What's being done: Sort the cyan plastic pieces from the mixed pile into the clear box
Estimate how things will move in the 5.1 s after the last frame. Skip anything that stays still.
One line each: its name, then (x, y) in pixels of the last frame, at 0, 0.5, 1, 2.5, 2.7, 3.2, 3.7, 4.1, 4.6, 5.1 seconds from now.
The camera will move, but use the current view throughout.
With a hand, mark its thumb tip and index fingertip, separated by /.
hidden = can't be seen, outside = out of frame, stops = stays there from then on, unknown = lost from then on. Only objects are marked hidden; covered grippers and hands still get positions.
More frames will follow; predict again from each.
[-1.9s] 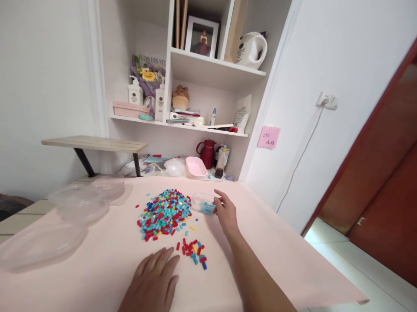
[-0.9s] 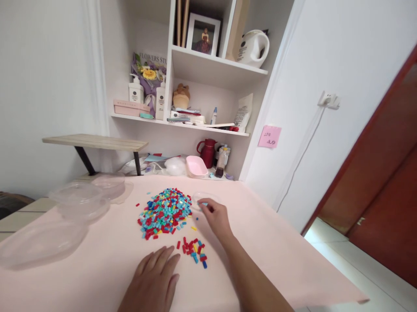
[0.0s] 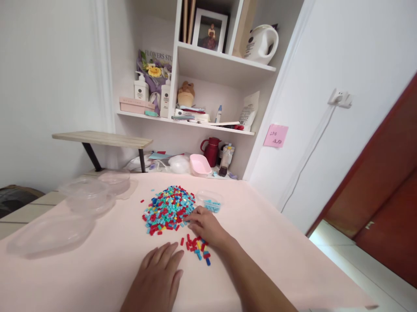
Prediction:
small cyan plastic piece: hidden hidden hidden (189, 227) (189, 227) (189, 227) (190, 226) (214, 195) hidden hidden
left hand: (179, 271)/(185, 253) (179, 270)/(184, 253) (179, 271)/(184, 254) (179, 271)/(184, 254) (179, 272)/(184, 255) (179, 272)/(185, 254) (179, 272)/(184, 254) (179, 272)/(185, 255) (179, 272)/(185, 254) (168, 271)/(183, 250)
right hand: (190, 227)/(183, 221) (192, 224)/(179, 225) (192, 224)/(183, 228) (221, 194)/(218, 196) (222, 193)/(219, 194) (209, 200)/(206, 200) (192, 230)/(188, 226) (216, 195)/(214, 196) (206, 204)/(200, 202) (200, 223)/(190, 226)

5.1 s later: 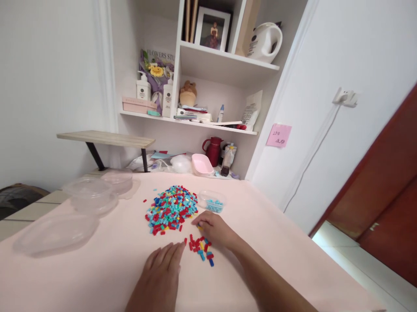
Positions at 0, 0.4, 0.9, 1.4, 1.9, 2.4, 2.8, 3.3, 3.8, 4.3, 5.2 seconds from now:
small bunch of mostly red, blue and yellow plastic pieces: (201, 248) (194, 243) (230, 225) (240, 229) stops
left hand: (171, 270)/(185, 249) (160, 274)/(179, 249) (167, 271)/(180, 252) (168, 270)/(180, 252) (173, 268)/(182, 253) stops
right hand: (202, 223)/(192, 225) (183, 247)/(182, 239) (222, 222)/(222, 226) (226, 202)/(221, 210) (229, 225)/(227, 230) (179, 222)/(166, 217) (163, 238)/(155, 239) (197, 219)/(185, 223) (186, 232)/(172, 226) (203, 218)/(190, 218) (185, 226)/(177, 223)

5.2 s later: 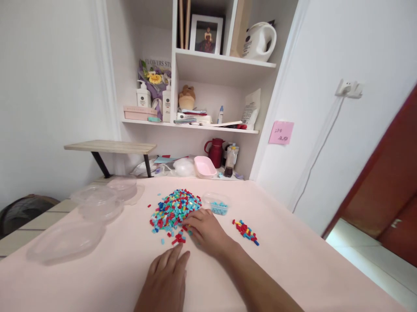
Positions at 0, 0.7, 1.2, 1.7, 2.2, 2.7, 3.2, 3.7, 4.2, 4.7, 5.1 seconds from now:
small cyan plastic piece: hidden hidden hidden hidden hidden hidden hidden hidden (197, 238) (215, 197) hidden
right hand: (191, 230)/(182, 228) (185, 232)/(181, 238) (199, 219)/(193, 220) (199, 216)/(191, 216) (203, 223)/(199, 225) (201, 229)/(198, 233) (201, 237)/(198, 238) (200, 238)/(198, 237) (199, 241)/(196, 239) (218, 199)/(215, 197) (220, 199)/(214, 197)

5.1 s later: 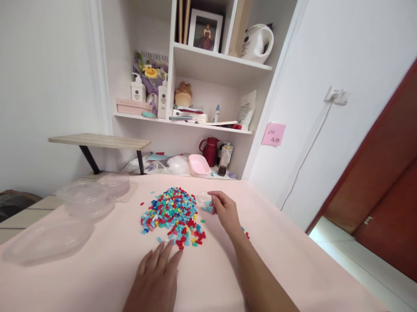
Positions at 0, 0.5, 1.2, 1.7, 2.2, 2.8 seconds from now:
small cyan plastic piece: hidden hidden hidden (189, 234) (189, 232) (208, 205)
right hand: (213, 196)/(208, 195) (186, 246)/(183, 238) (192, 239)/(183, 232) (192, 240)/(186, 235) (193, 238)/(189, 233) (201, 207)/(201, 207)

